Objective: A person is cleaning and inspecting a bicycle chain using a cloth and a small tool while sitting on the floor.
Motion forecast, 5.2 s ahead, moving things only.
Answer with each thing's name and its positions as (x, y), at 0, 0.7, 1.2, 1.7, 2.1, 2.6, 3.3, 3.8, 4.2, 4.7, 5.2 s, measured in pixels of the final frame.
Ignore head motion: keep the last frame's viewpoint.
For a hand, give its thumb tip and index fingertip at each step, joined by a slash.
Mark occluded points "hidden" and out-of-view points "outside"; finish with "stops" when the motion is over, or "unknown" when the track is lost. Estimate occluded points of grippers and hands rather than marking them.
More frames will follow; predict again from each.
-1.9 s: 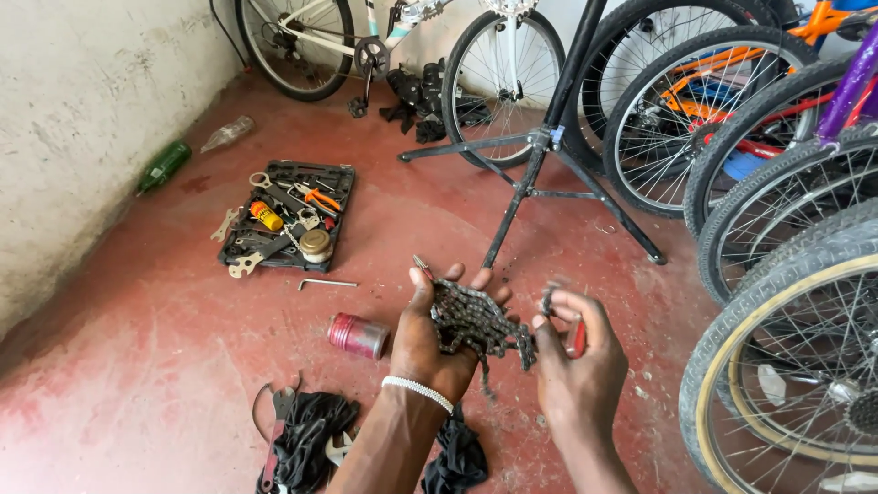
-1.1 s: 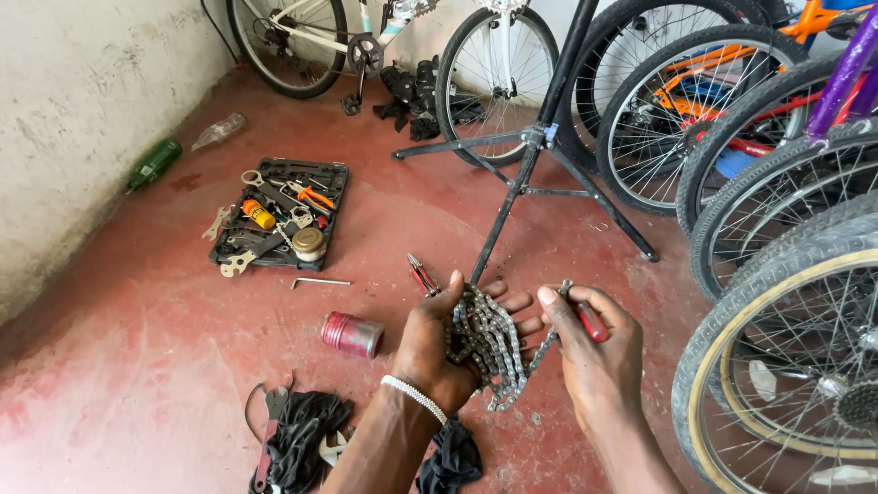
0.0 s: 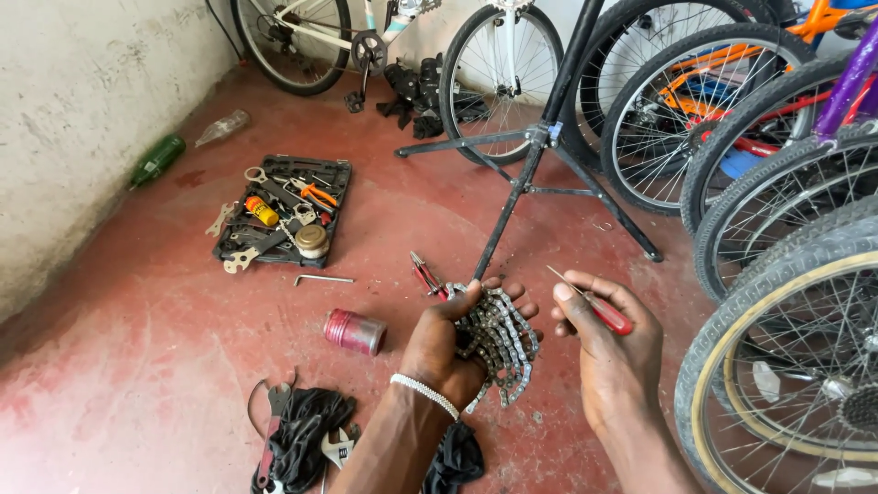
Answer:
small red-handled screwdriver: (594, 303) (576, 293) (561, 297) (569, 294) (569, 294) (574, 293) (576, 294) (591, 295) (583, 294) (575, 295) (554, 296)
left hand: (470, 286)/(494, 278) (461, 275)/(507, 282) (465, 278)/(501, 281) (468, 279)/(496, 281) (468, 281)/(498, 281) (467, 282)/(497, 282) (473, 280)/(504, 284) (463, 279)/(495, 278) (468, 281)/(506, 284) (493, 299)/(513, 294) (487, 298)/(488, 288)
right hand: (562, 296)/(568, 278) (568, 280)/(541, 296) (542, 287)/(523, 301) (553, 282)/(532, 300) (554, 280)/(531, 304) (562, 280)/(538, 299) (572, 274)/(542, 298) (594, 270)/(565, 297) (578, 275)/(553, 304) (569, 276)/(546, 303) (534, 286)/(519, 303)

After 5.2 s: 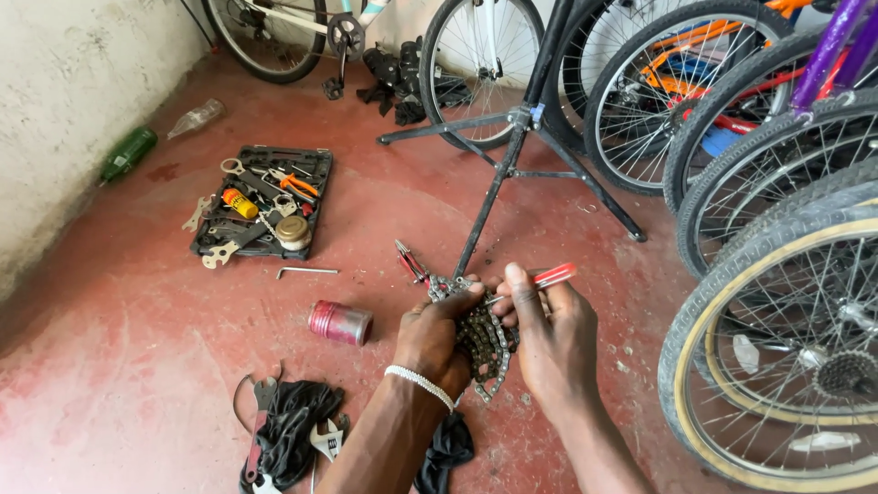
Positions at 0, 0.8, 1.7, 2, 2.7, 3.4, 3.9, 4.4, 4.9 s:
metal bicycle chain: (480, 333) (471, 305) (481, 310) (479, 309) (474, 307) (471, 312) stops
small red-handled screwdriver: (535, 284) (565, 293) (557, 289) (551, 289) (567, 290) (562, 294) stops
left hand: (469, 289)/(470, 278) (398, 267)/(460, 248) (469, 301)/(463, 259) (465, 301)/(459, 259) (466, 291)/(448, 262) (467, 303)/(439, 272) stops
right hand: (515, 275)/(501, 292) (576, 263)/(552, 288) (549, 263)/(532, 294) (537, 265)/(522, 297) (566, 261)/(543, 291) (558, 265)/(536, 291) (544, 270)/(527, 296) (555, 269)/(534, 297) (552, 270)/(532, 296)

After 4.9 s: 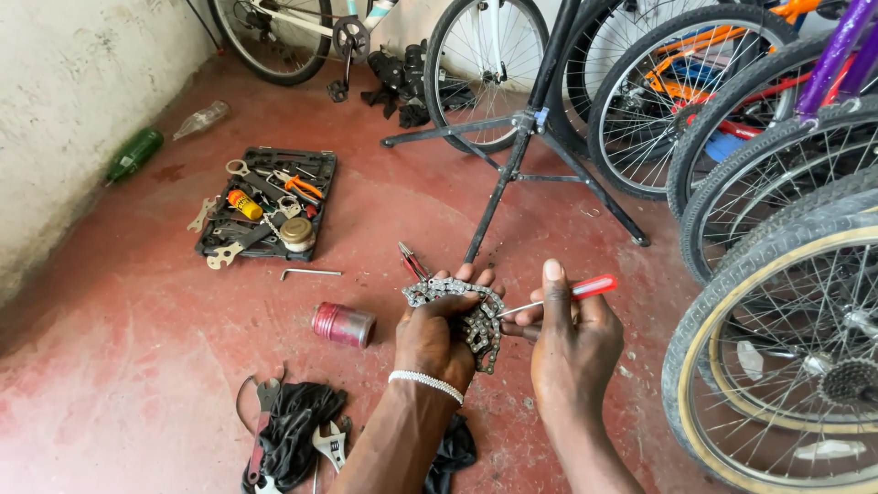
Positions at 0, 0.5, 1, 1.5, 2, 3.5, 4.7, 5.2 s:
metal bicycle chain: (472, 314) (471, 313) (469, 315) (472, 313) (471, 314) (436, 394) (407, 306) (403, 269)
black cleaning cloth: (450, 450) (450, 450) (450, 450) (450, 450) (450, 450) (450, 450) (476, 353) (486, 304)
left hand: (466, 304)/(439, 276) (463, 303)/(439, 273) (462, 305)/(434, 277) (463, 304)/(439, 275) (463, 304)/(437, 275) (422, 361)/(418, 361) (430, 289)/(420, 276) (426, 256)/(425, 239)
right hand: (556, 269)/(536, 295) (554, 271)/(533, 298) (546, 274)/(527, 298) (541, 272)/(526, 293) (558, 270)/(538, 300) (483, 372)/(479, 390) (428, 338)/(464, 346) (447, 309)/(495, 281)

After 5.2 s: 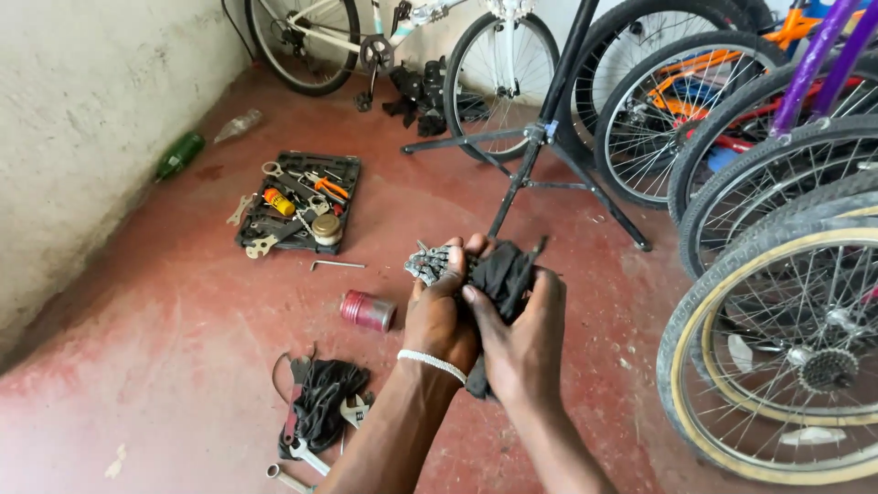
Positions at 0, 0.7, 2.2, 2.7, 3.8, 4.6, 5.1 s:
metal bicycle chain: (435, 266) (459, 291) hidden (504, 313) (494, 311) (471, 291) (508, 317)
black cleaning cloth: (502, 291) (520, 316) (484, 350) (529, 352) (545, 306) (512, 292) (564, 308)
left hand: (454, 256)/(452, 243) (438, 259)/(442, 249) (456, 252)/(510, 290) (490, 250)/(509, 302) (479, 268)/(501, 256) (480, 265)/(505, 274) (468, 266)/(498, 266)
right hand: (471, 296)/(509, 276) (580, 246)/(523, 265) (467, 282)/(481, 283) (579, 259)/(561, 274) (560, 284)/(530, 308) (520, 294)/(519, 295) (565, 312)/(556, 305)

